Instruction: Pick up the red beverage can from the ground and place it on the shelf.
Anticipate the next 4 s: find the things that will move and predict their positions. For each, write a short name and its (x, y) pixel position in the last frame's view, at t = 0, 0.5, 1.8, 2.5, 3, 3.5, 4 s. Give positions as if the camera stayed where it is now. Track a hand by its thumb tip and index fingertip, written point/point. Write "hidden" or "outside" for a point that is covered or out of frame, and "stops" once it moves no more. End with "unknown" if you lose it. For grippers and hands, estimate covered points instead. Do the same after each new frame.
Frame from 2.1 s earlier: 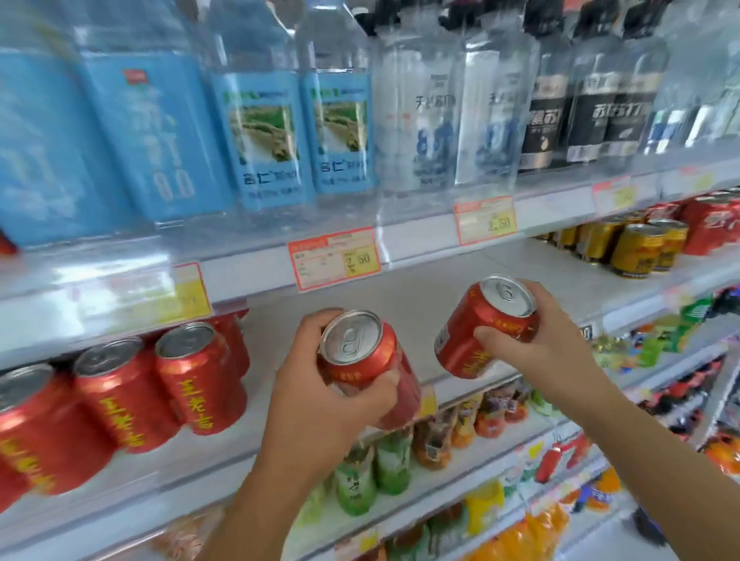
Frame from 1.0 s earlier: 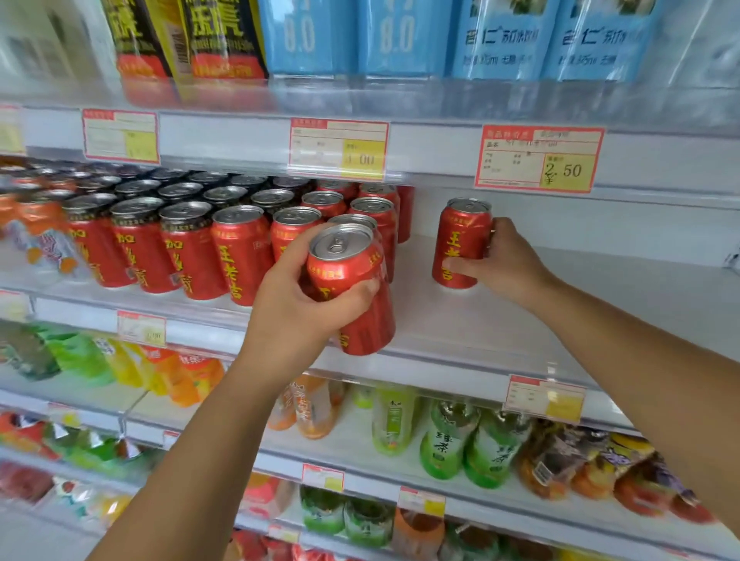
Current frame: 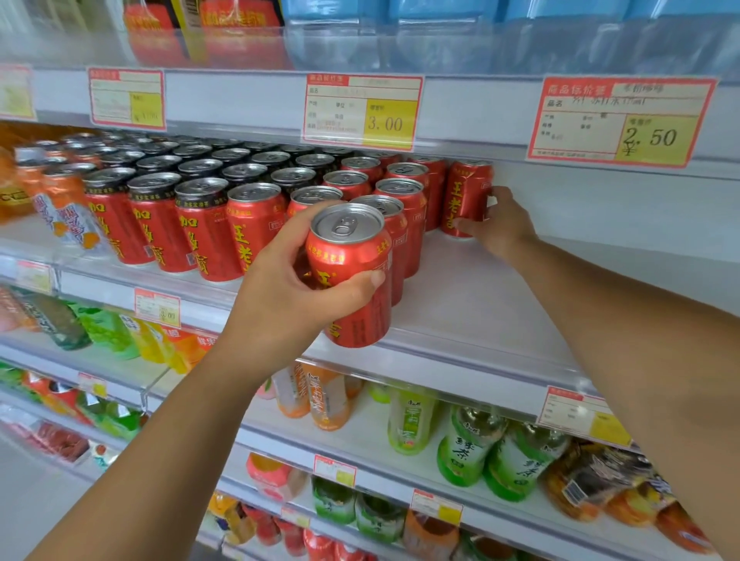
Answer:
red beverage can: (350, 275) (404, 280) (457, 215) (455, 208) stops
left hand: (380, 276)/(362, 210) (434, 281)/(405, 218) (400, 333)/(387, 326) (476, 398)/(481, 372) outside outside outside
right hand: (452, 221)/(486, 193) (470, 297)/(460, 252) (445, 235)/(480, 214) (521, 257)/(532, 239) outside outside outside

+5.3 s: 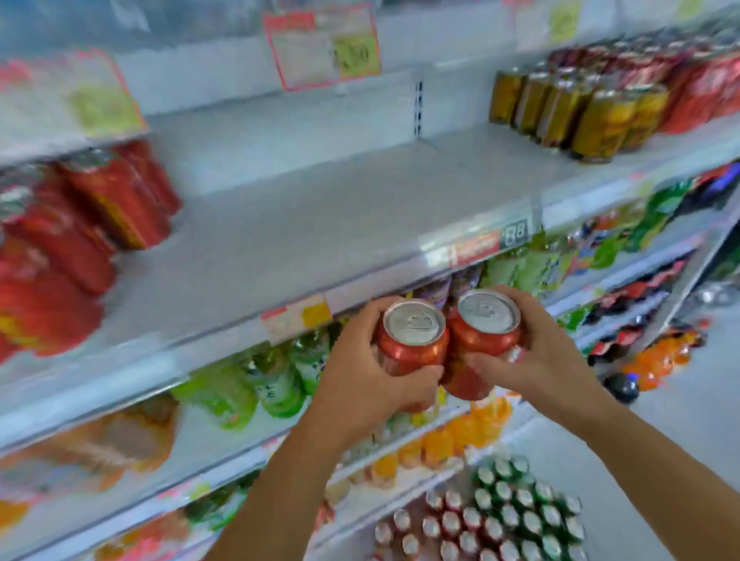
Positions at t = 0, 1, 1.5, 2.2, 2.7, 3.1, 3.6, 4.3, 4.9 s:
red beverage can: (480, 342) (129, 246) (129, 231) (81, 205) stops
red beverage can: (410, 353) outside outside outside (43, 286) (56, 284) (41, 267) stops
left hand: (438, 380)/(417, 316) (19, 367)/outside (6, 374)/outside (71, 347)/(40, 292) (104, 383)/(69, 356) (107, 380)/(71, 359) (97, 377)/(42, 347) outside outside
right hand: (466, 365)/(477, 298) (105, 256)/(122, 195) (120, 260)/(156, 223) (43, 412)/(37, 305) (66, 322)/(100, 239) (69, 322)/(116, 235) (125, 289)/(155, 227) (507, 525)/(504, 518) outside/(460, 548)

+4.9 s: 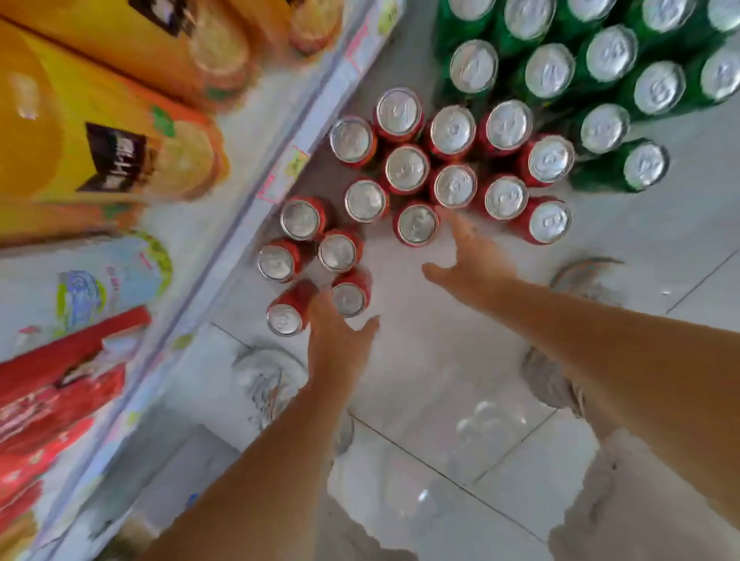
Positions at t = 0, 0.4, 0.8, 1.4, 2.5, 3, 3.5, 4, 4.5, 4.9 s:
red beverage can: (416, 224) (401, 232) (512, 309) hidden hidden hidden hidden hidden hidden hidden
red beverage can: (350, 295) (351, 291) (338, 350) hidden hidden hidden hidden hidden hidden hidden
left hand: (380, 318)/(330, 287) (376, 300)/(336, 276) (397, 361)/(308, 313) unknown
right hand: (424, 264)/(440, 208) (404, 249)/(424, 198) (441, 304)/(498, 226) unknown

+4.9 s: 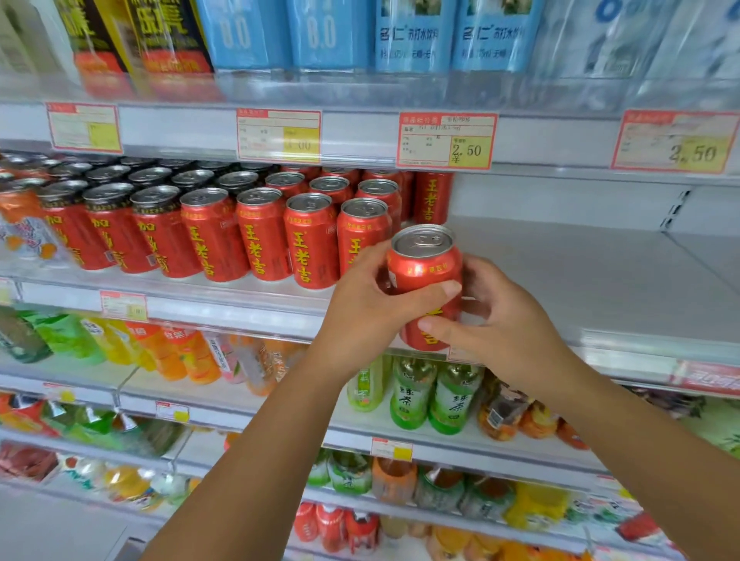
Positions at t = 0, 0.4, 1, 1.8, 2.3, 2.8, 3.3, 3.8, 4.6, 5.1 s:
red beverage can: (424, 288) (449, 249) (431, 209) stops
red beverage can: outside outside outside outside outside outside outside outside (670, 500) (546, 269)
red beverage can: outside outside outside outside outside outside outside outside (588, 473) (413, 289)
left hand: (455, 290)/(434, 242) (390, 319)/(375, 292) (385, 327)/(368, 304) (383, 320)/(375, 302) outside outside outside outside (612, 506)/(598, 442) (449, 299)/(423, 242)
right hand: (414, 324)/(434, 252) (435, 273)/(463, 231) (417, 226)/(450, 197) (455, 239)/(462, 218) outside outside outside outside (640, 504)/(679, 476) (517, 266)/(566, 233)

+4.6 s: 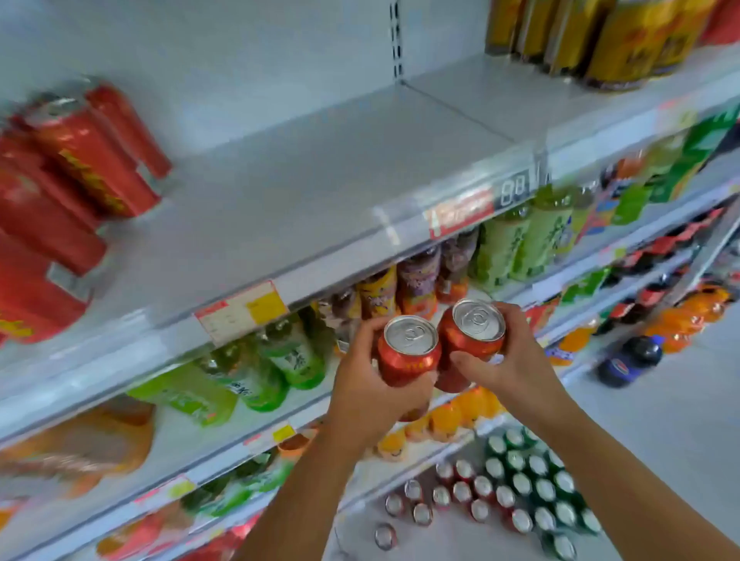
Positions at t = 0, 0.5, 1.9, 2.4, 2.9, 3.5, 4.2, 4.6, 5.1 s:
red beverage can: (469, 344) (196, 194) (102, 192) (61, 154) stops
red beverage can: (408, 361) outside outside outside (35, 241) (6, 225) stops
left hand: (434, 379)/(407, 327) outside outside (0, 328)/outside (114, 364)/(70, 339) (87, 361)/(42, 328) outside/(418, 533) (433, 537)/(417, 523) (436, 525)/(415, 504)
right hand: (452, 362)/(473, 315) (151, 208)/(191, 128) (90, 229)/(142, 163) outside (51, 277)/(97, 191) (81, 252)/(128, 184) (508, 508)/(514, 496) (482, 534)/(496, 524) (463, 515)/(488, 502)

